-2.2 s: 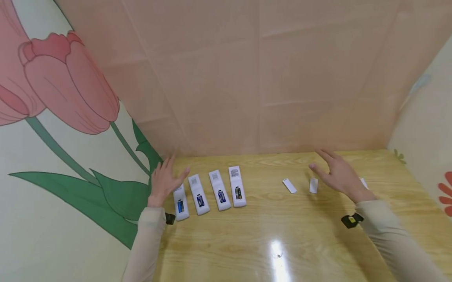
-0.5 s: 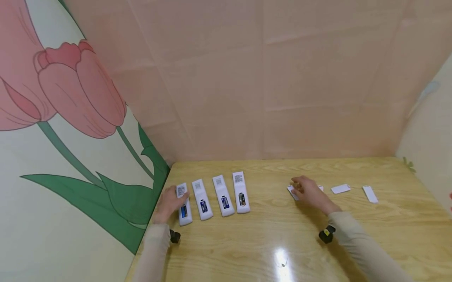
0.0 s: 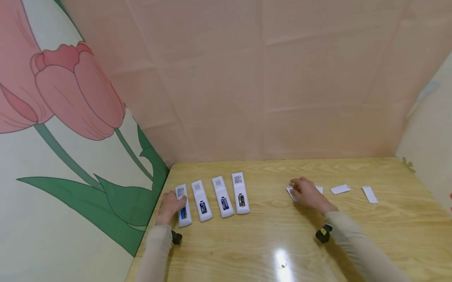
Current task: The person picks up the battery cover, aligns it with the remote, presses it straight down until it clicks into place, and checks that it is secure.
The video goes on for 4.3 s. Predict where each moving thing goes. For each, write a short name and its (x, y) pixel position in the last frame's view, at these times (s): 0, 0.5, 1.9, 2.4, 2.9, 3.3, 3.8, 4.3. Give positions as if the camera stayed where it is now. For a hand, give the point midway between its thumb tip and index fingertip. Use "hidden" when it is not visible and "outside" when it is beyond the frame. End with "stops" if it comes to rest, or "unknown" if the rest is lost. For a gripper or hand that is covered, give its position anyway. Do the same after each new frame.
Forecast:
white remote control: (183, 206) (183, 206) (184, 204) (184, 202) (188, 200) (193, 198) (203, 197) (214, 196)
left hand: (187, 197) (189, 201) (187, 198) (186, 194) (193, 193) (199, 191) (208, 188) (219, 187)

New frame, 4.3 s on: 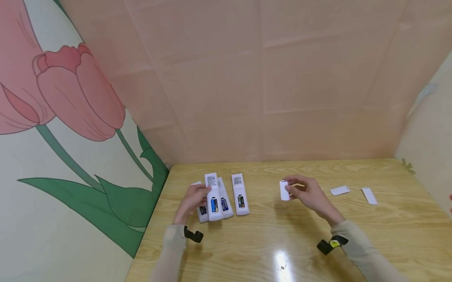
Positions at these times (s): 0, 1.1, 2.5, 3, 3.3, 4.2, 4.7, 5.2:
white remote control: (213, 197) (232, 193) (252, 194) (258, 194) (260, 194) stops
white battery cover: (285, 190) (278, 190) (271, 193) (268, 196) (266, 197) (264, 200) stops
left hand: (218, 188) (237, 185) (255, 184) (261, 184) (264, 184) (266, 183) stops
right hand: (293, 184) (287, 184) (279, 187) (276, 190) (275, 190) (274, 194) stops

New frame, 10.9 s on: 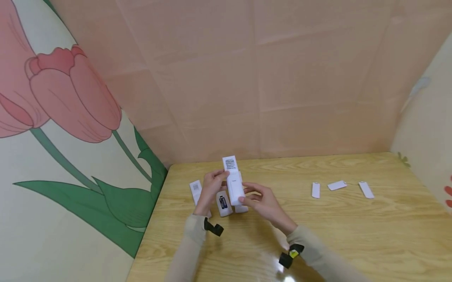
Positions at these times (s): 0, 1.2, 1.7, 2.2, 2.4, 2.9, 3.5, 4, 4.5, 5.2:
white remote control: (234, 181) (207, 186) (200, 187) (193, 188) (190, 190) (184, 195) (182, 199) (183, 200) (183, 204) (181, 208)
white battery cover: (236, 190) (212, 194) (202, 194) (195, 197) (191, 198) (186, 203) (183, 207) (183, 208) (183, 213) (181, 216)
left hand: (236, 171) (211, 176) (203, 176) (194, 180) (191, 183) (186, 187) (183, 192) (184, 195) (183, 199) (183, 203)
right hand: (249, 192) (225, 195) (215, 196) (208, 200) (205, 202) (200, 206) (197, 210) (197, 213) (195, 217) (193, 220)

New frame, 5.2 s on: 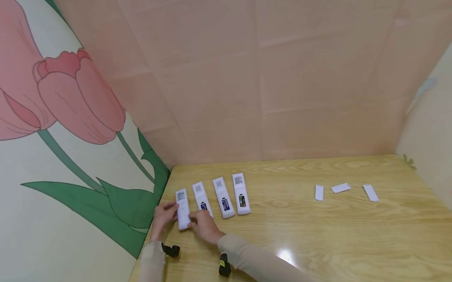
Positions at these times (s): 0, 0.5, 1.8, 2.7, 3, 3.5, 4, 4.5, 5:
left hand: (185, 204) (185, 207) (186, 199) (200, 195) (202, 195) (206, 194) (206, 195) stops
right hand: (195, 221) (195, 225) (201, 221) (219, 207) (226, 203) (242, 196) (261, 187) (278, 181) (294, 180)

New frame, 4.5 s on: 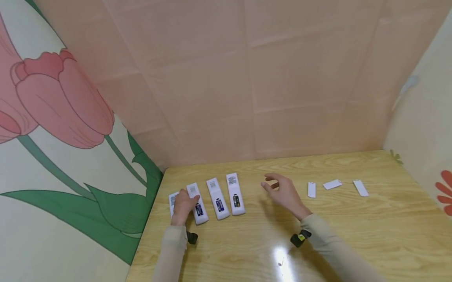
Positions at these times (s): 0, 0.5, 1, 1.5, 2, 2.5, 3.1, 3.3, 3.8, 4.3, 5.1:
white remote control: (198, 204) (198, 203) (197, 202) (197, 201) (199, 200) (200, 198) (202, 197) (203, 197) (205, 196) (210, 195) (220, 194)
white battery cover: (311, 190) (311, 190) (311, 190) (311, 190) (312, 188) (313, 188) (313, 188) (312, 188) (309, 186) (307, 184) (299, 185)
left hand: (201, 197) (202, 199) (200, 197) (198, 195) (199, 192) (201, 190) (205, 189) (206, 189) (208, 189) (213, 187) (222, 184)
right hand: (272, 180) (287, 178) (303, 178) (313, 183) (319, 186) (319, 186) (320, 185) (320, 184) (319, 181) (317, 178) (309, 177)

